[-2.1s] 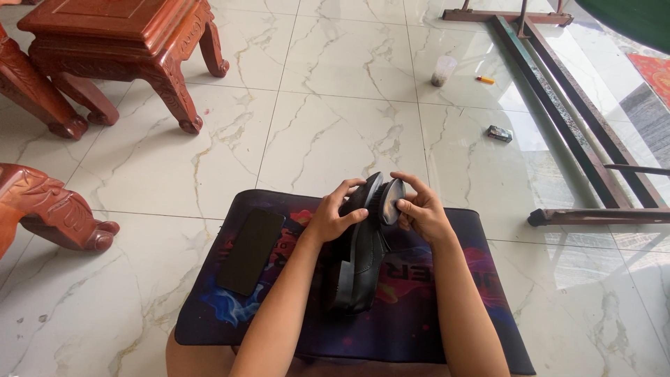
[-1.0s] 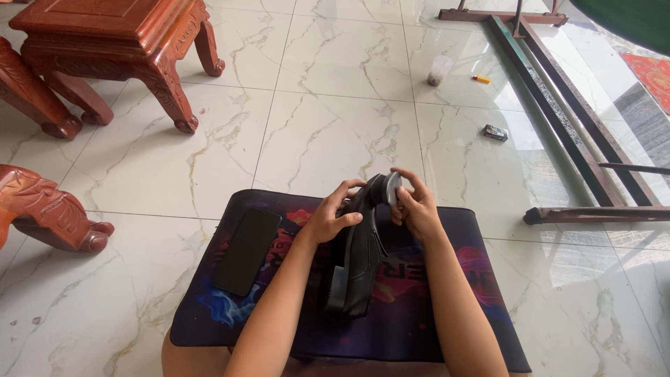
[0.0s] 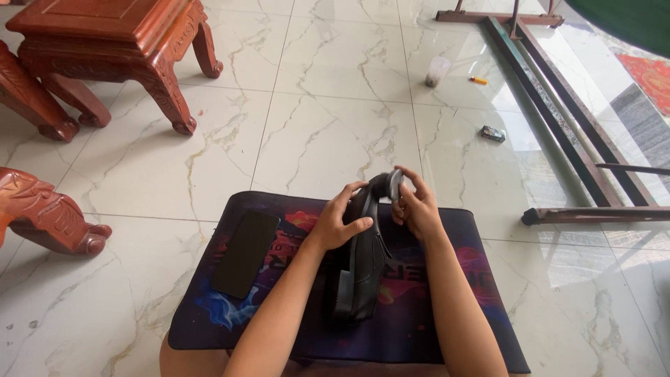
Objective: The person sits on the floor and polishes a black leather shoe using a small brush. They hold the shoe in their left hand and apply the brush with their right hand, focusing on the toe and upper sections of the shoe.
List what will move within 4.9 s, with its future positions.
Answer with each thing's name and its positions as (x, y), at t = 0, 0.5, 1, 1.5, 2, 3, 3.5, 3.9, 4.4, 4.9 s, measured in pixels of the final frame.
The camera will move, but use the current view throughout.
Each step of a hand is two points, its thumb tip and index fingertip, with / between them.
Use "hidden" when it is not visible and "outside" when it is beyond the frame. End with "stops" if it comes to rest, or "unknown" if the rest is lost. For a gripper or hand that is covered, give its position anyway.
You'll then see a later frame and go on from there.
small oval shoe brush: (394, 185) (388, 191) (389, 200) (391, 197) (391, 194) (390, 195) (391, 202) (395, 191) (392, 200) (391, 198)
left hand: (372, 221)/(368, 181) (375, 218)/(367, 179) (376, 221)/(370, 185) (379, 227)/(372, 183) (377, 235)/(368, 183) stops
right hand: (404, 183)/(398, 166) (400, 187)/(396, 169) (396, 197)/(393, 172) (399, 192)/(395, 169) (399, 191)/(397, 166) (399, 190)/(395, 169) (397, 197)/(394, 173) (406, 186)/(403, 167) (398, 194)/(394, 173) (398, 192)/(396, 171)

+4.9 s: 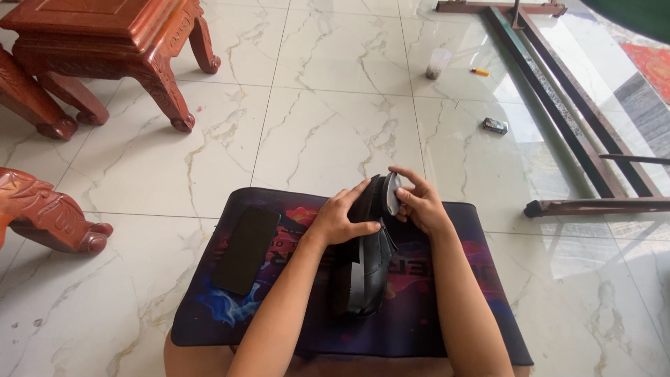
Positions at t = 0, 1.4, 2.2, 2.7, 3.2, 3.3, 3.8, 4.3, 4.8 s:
black leather shoe: (368, 249) (368, 249) (366, 249) (366, 246) (364, 236) (364, 235) (365, 256) stops
small oval shoe brush: (390, 194) (390, 192) (390, 194) (392, 196) (420, 233) (421, 204) (346, 124) (395, 188) (386, 189)
left hand: (379, 229)/(371, 179) (380, 229)/(371, 180) (379, 229)/(371, 178) (378, 225)/(373, 175) (375, 215)/(367, 167) (374, 213)/(368, 166) (374, 237)/(367, 188) stops
right hand: (397, 188)/(396, 166) (398, 186)/(395, 166) (396, 187)/(392, 165) (403, 191)/(407, 172) (421, 252)/(422, 219) (422, 218)/(425, 189) (341, 134)/(351, 103) (418, 173)/(407, 170) (401, 172)/(390, 172)

